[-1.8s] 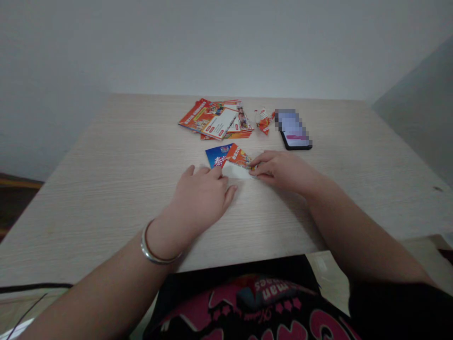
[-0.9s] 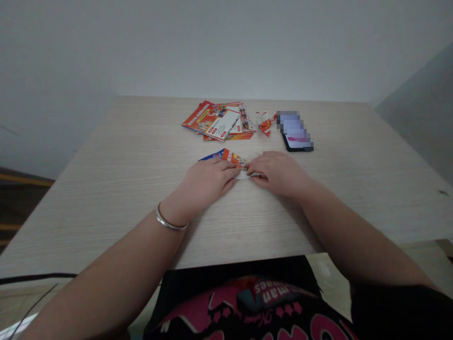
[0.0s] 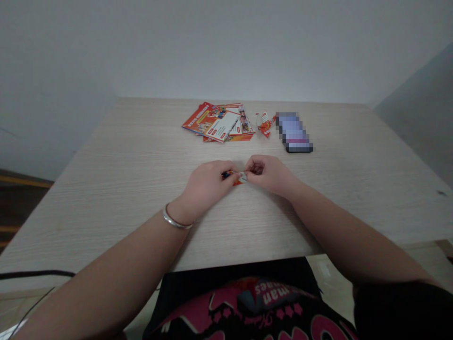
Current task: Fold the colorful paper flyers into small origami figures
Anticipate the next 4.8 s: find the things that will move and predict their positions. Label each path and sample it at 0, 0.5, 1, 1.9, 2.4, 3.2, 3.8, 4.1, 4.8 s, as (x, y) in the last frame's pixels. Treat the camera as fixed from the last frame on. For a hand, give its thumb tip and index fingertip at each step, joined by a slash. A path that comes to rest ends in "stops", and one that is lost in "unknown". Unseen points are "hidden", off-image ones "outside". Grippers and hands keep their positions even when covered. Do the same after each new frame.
blue and orange paper flyer: (235, 177) (233, 176) (232, 173) (234, 163) (231, 166) (228, 162) (226, 162) (225, 161) (232, 175)
left hand: (238, 173)/(236, 180) (229, 172)/(228, 179) (221, 168)/(218, 175) (230, 163)/(229, 166) (234, 166)/(233, 169) (218, 163)/(218, 166) (205, 161)/(204, 163) (197, 153)/(200, 154) (228, 181)/(229, 159)
right hand: (246, 177)/(248, 177) (255, 176)/(253, 177) (261, 172)/(261, 173) (251, 164)/(250, 166) (244, 168)/(244, 169) (262, 165)/(262, 164) (267, 163)/(268, 162) (267, 160)/(267, 159) (249, 172)/(247, 162)

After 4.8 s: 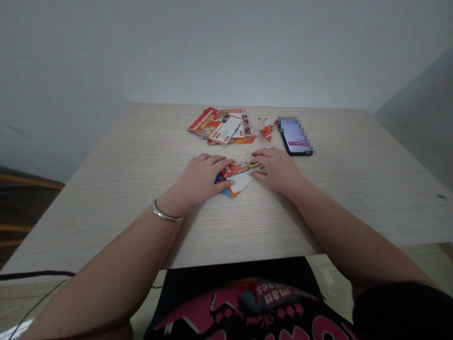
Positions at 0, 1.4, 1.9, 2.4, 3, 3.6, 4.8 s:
blue and orange paper flyer: (235, 177) (237, 180) (233, 172) (236, 172) (238, 172) (237, 168) (240, 166)
left hand: (231, 182)/(232, 162) (220, 171)/(222, 158) (213, 160)/(212, 140) (212, 169)/(220, 164) (217, 185)/(222, 168) (218, 184)/(222, 168) (230, 175)/(224, 180)
right hand: (252, 174)/(249, 165) (256, 171)/(244, 149) (257, 167)/(251, 160) (265, 171)/(253, 172) (262, 179)/(248, 172) (262, 169)/(250, 167) (252, 175)/(252, 175)

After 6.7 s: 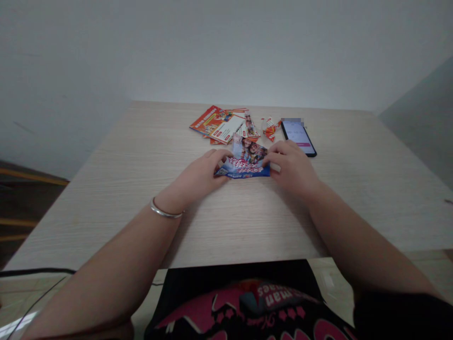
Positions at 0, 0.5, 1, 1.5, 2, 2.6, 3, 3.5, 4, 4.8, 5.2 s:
blue and orange paper flyer: (246, 161) (248, 161) (252, 163) (252, 160) (252, 162) (255, 161) (258, 162) (260, 162) (264, 164) (267, 166) (264, 163)
left hand: (227, 177)/(233, 160) (231, 180)/(239, 167) (229, 177)/(237, 173) (234, 179)/(236, 179) (237, 175)/(237, 171) (241, 181)/(247, 178) (238, 183)/(244, 183) (241, 189)/(249, 183) (243, 189)/(249, 185) (247, 181)/(255, 181) (249, 185)/(254, 182)
right hand: (267, 166)/(260, 166) (252, 186)/(245, 187) (263, 186)/(259, 187) (262, 166)/(263, 170) (259, 170)/(262, 174) (255, 171)/(256, 167) (256, 172)/(261, 170) (263, 171)/(265, 172) (270, 172)/(279, 176) (272, 169)/(280, 176) (272, 166)/(278, 172)

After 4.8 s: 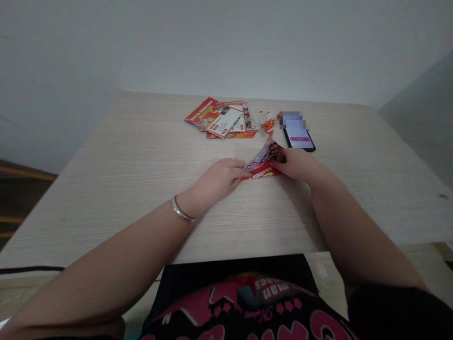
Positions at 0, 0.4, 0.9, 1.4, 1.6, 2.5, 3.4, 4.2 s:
blue and orange paper flyer: (265, 161) (261, 158) (263, 157) (256, 153) (254, 153) (250, 154) (253, 157) (253, 157)
left hand: (244, 176)/(252, 177) (246, 180)/(251, 177) (245, 180)/(249, 176) (241, 174)/(246, 172) (237, 173)/(243, 173) (235, 184)/(242, 174) (241, 203)/(250, 181) (241, 201)/(250, 182)
right hand: (270, 164)/(278, 171) (270, 161)/(276, 167) (271, 162)/(268, 162) (252, 167)/(253, 164) (252, 166)/(256, 165) (253, 162)/(255, 163) (257, 168)/(259, 170) (255, 169)/(258, 170)

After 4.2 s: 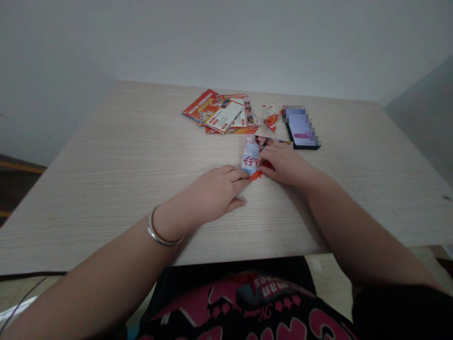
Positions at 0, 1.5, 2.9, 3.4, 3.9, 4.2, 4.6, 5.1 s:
left hand: (243, 201)/(252, 182) (242, 196)/(249, 184) (238, 191)/(251, 178) (237, 197)/(247, 181) (240, 193)/(246, 186) (239, 195)/(245, 186) (238, 194)/(238, 193) (238, 186)/(245, 183)
right hand: (257, 167)/(260, 168) (259, 168)/(261, 169) (256, 171)/(258, 172) (254, 174)/(256, 176) stops

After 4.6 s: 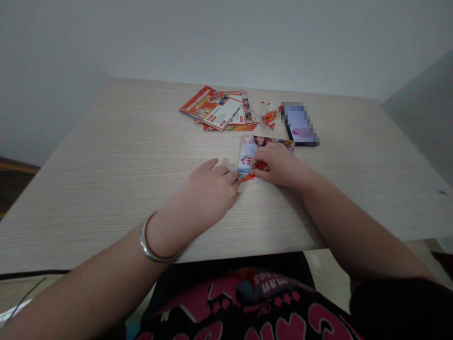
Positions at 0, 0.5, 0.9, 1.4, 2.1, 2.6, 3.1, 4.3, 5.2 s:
left hand: (237, 191)/(237, 190) (237, 183)/(244, 180) (237, 187)/(244, 184) (234, 186)/(235, 189) (242, 188)/(246, 181) (247, 196)/(248, 177) (255, 199)/(254, 172) (257, 197)/(258, 169) (250, 200)/(251, 176)
right hand: (251, 171)/(254, 172) (251, 170)/(254, 172) (251, 171)/(254, 172) (251, 171)/(254, 172) (251, 170)/(253, 169) (260, 157)/(264, 137) (264, 150)/(267, 151) (260, 156)/(267, 151) (271, 157)/(283, 156)

